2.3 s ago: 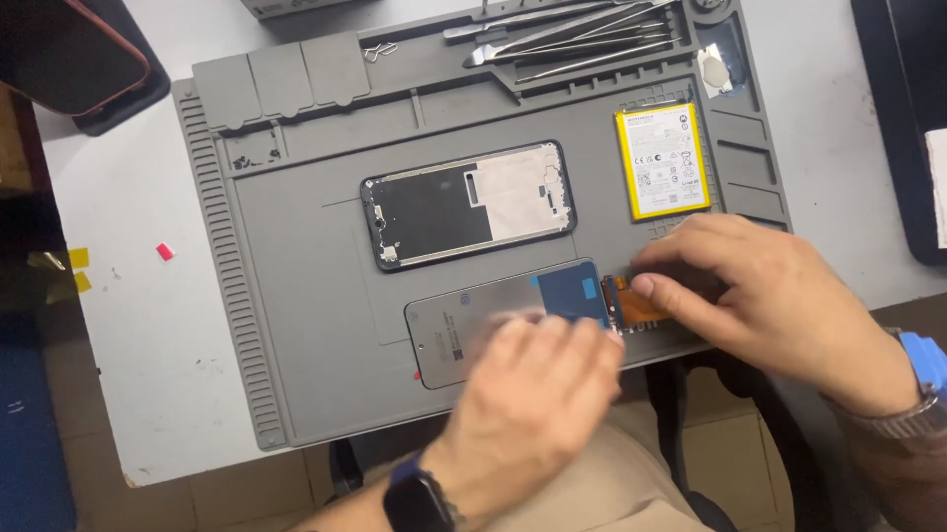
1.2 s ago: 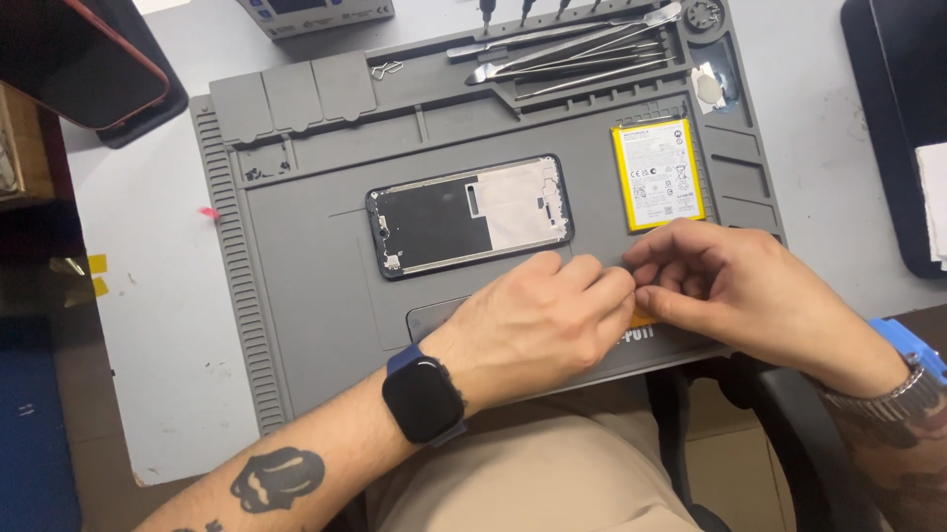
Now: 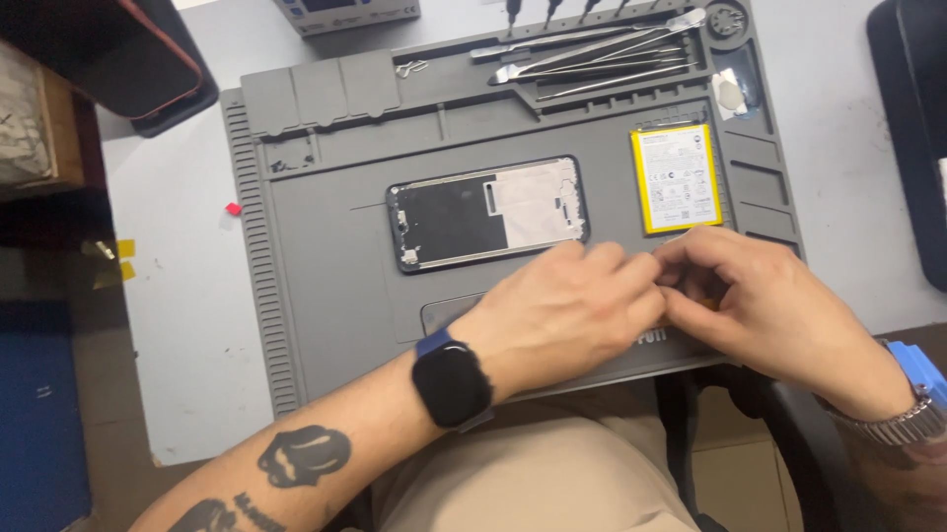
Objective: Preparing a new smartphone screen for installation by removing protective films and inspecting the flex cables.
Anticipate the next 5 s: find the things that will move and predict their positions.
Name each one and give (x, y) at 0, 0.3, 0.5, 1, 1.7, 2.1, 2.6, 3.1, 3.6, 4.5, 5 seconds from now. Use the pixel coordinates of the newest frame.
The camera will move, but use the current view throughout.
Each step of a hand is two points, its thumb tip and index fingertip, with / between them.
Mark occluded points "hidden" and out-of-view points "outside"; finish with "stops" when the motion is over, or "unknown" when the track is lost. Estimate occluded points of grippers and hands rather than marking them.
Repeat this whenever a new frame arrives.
left hand: (633, 299)/(625, 309) (598, 369)/(601, 274) (600, 361)/(605, 271) (601, 348)/(613, 297) (612, 341)/(623, 295) (616, 339)/(650, 302) (618, 345)/(645, 306) (617, 338)/(659, 309) (610, 344)/(617, 309) stops
right hand: (664, 299)/(655, 280) (653, 306)/(644, 281) (637, 318)/(622, 288) (633, 303)/(629, 283) (636, 306)/(666, 278) (645, 303)/(682, 283) (641, 306)/(690, 287) (642, 305)/(686, 286) (643, 307)/(689, 290) (648, 307)/(687, 290) (653, 304)/(686, 292)

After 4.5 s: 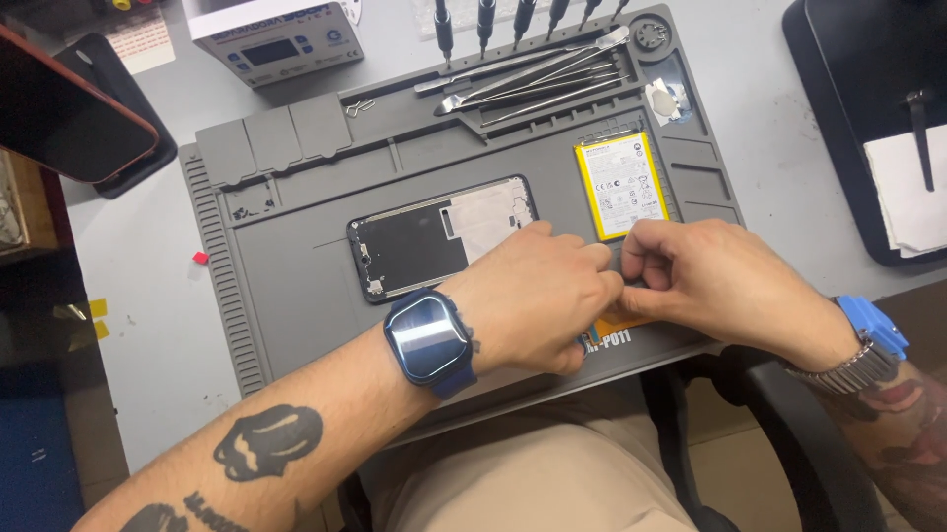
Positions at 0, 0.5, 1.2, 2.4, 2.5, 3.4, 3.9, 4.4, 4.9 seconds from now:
metal tweezers: hidden hidden hidden (525, 92) (526, 92) (734, 270) (718, 269) stops
left hand: (577, 349)/(581, 310) (574, 351)/(578, 310) (574, 352)/(575, 310) (616, 415)/(595, 339) (613, 408)/(596, 339) (595, 400)/(595, 332) (588, 371)/(590, 331) (586, 363)/(588, 333) (586, 375)/(590, 331)
right hand: (610, 307)/(645, 287) (614, 304)/(644, 289) (608, 307)/(643, 291) (536, 84)/(539, 97) (526, 75)/(530, 92) (678, 283)/(702, 272) (670, 273)/(691, 268) (668, 275)/(692, 266) (670, 274)/(689, 274)

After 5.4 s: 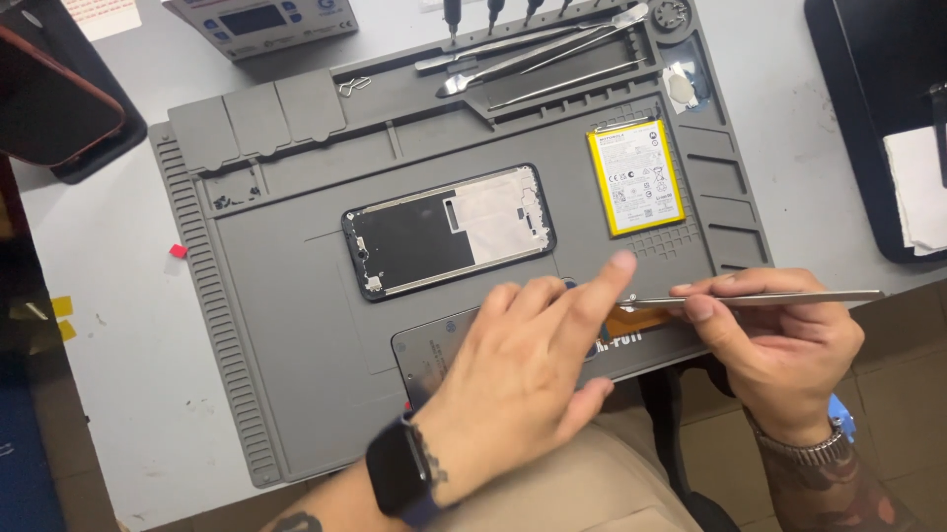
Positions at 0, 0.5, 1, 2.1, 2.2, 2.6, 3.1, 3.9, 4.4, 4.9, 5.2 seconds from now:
metal tweezers: (752, 299) (752, 303) (754, 308) (751, 301) (748, 299) (745, 297) (744, 293) (749, 333) (756, 330) (746, 311) (748, 323)
left hand: (600, 385)/(621, 263) (623, 402)/(649, 234) (625, 411)/(644, 230) (635, 427)/(656, 213) (636, 429)/(655, 215) (630, 430)/(653, 219) (626, 431)/(656, 220) (623, 431)/(665, 228) stops
right hand: (692, 300)/(718, 294) (691, 295)/(716, 298) (692, 302)/(720, 302) (694, 291)/(724, 288) (690, 290)/(718, 287) (690, 289)/(711, 294) (689, 283)/(710, 290) (692, 317)/(721, 318) (705, 315)/(737, 318) (688, 300)/(719, 298) (690, 310)/(723, 316)

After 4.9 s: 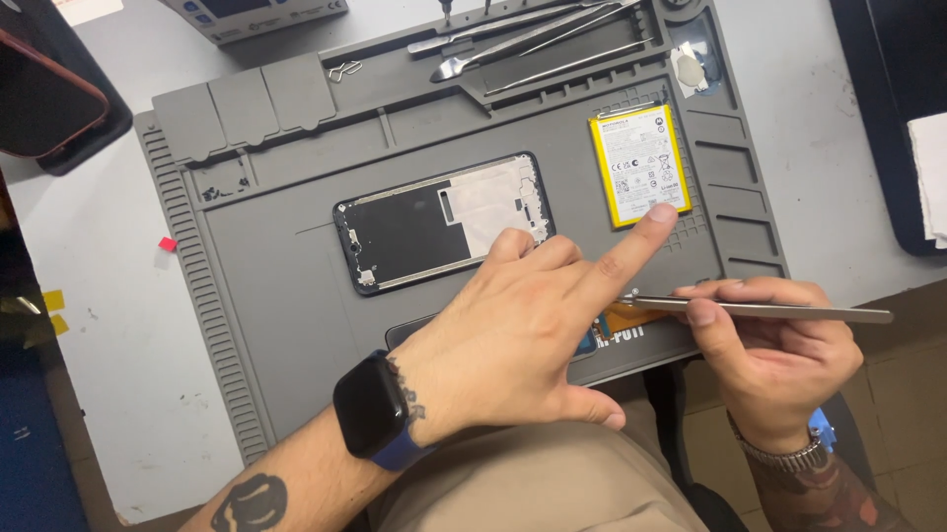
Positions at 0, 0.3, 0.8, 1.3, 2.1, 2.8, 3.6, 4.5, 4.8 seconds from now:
metal tweezers: (755, 309) (756, 322) (800, 324) hidden hidden hidden (761, 455) (764, 323) (755, 320)
left hand: (619, 435)/(661, 219) (618, 432)/(663, 222) (614, 409)/(662, 254) (686, 365)/(636, 324) (696, 382)/(637, 333) (693, 381)/(641, 329) (679, 356)/(635, 326) (628, 418)/(600, 332) (617, 415)/(595, 334)
right hand: (693, 296)/(726, 295) (695, 307)/(730, 314) (755, 310)/(772, 306) (551, 472)/(557, 363) (561, 459)/(559, 444) (559, 453)/(553, 448) (820, 455)/(688, 429) (712, 316)/(715, 305) (700, 310)/(712, 305)

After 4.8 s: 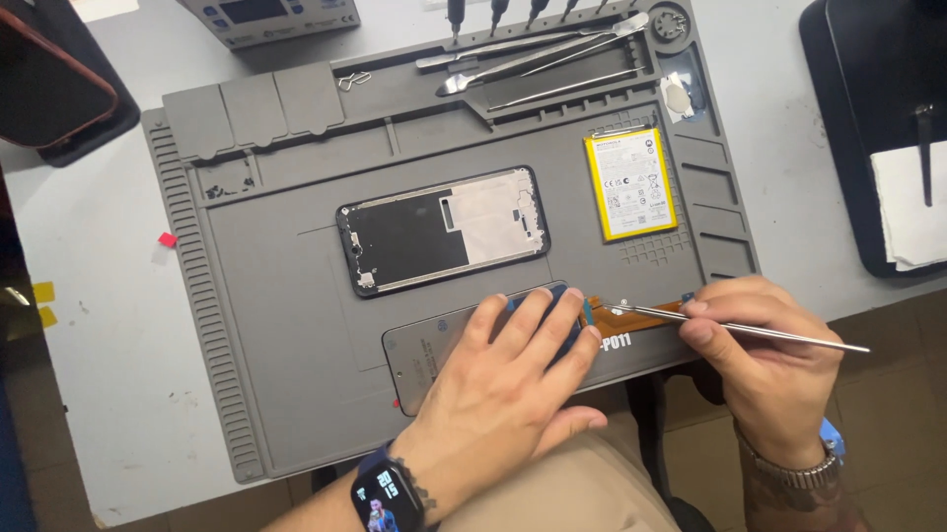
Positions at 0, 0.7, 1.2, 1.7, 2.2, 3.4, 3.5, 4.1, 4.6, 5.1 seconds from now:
metal tweezers: (735, 328) (725, 312) (725, 321) (720, 323) (723, 324) (740, 354) (741, 354) (740, 335) stops
left hand: (606, 417)/(587, 337) (593, 422)/(582, 336) (591, 405)/(589, 315) (574, 250)/(586, 278) (621, 249)/(631, 253) (651, 252)/(644, 250) (648, 249)/(642, 248) (639, 259)/(638, 240) (641, 252)/(638, 244) (645, 247)/(639, 249)
right hand: (685, 318)/(696, 313) (677, 295)/(696, 303) (670, 304)/(701, 315) (668, 304)/(699, 313) (665, 305)/(697, 314) (667, 326)/(700, 336) (670, 325)/(706, 340) (672, 311)/(708, 321) (666, 315)/(707, 326) (669, 323)/(707, 333)

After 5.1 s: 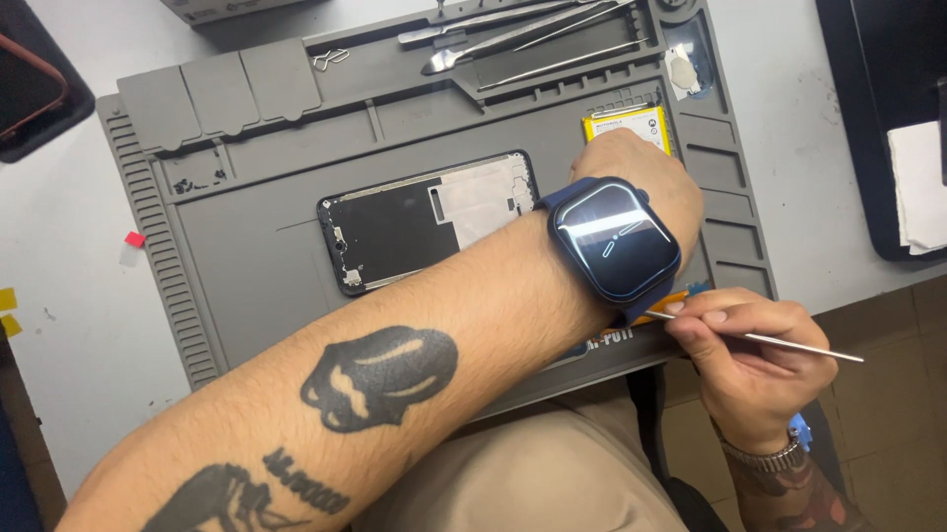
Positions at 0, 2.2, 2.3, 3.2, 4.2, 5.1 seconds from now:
metal tweezers: (752, 337) hidden (665, 337) hidden (537, 42) (511, 60)
left hand: (650, 237)/(643, 239) (75, 246)/(88, 231) (69, 248)/(89, 225) (457, 400)/(409, 335) (452, 408)/(407, 351) (444, 409)/(395, 346)

